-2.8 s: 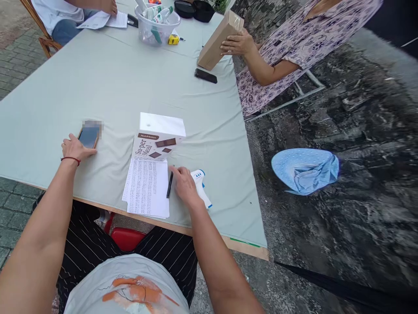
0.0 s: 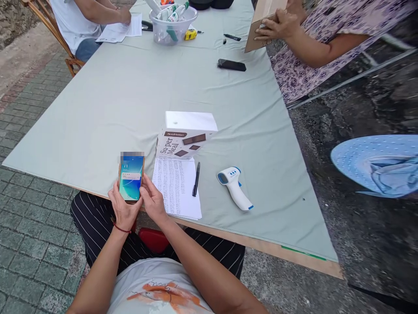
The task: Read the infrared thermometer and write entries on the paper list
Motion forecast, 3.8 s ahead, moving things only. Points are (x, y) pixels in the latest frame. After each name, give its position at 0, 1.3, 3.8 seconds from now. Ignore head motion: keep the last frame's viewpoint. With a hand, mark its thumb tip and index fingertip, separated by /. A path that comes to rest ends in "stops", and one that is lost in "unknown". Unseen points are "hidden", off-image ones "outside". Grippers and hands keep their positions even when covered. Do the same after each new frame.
smartphone in orange case: (131, 177) (110, 144) (109, 143)
white and blue infrared thermometer: (234, 186) (234, 186) (231, 171)
left hand: (141, 193)/(116, 179) (117, 159)/(100, 149) unknown
right hand: (142, 187)/(141, 173) (206, 188)/(202, 184) (220, 175)/(222, 174)

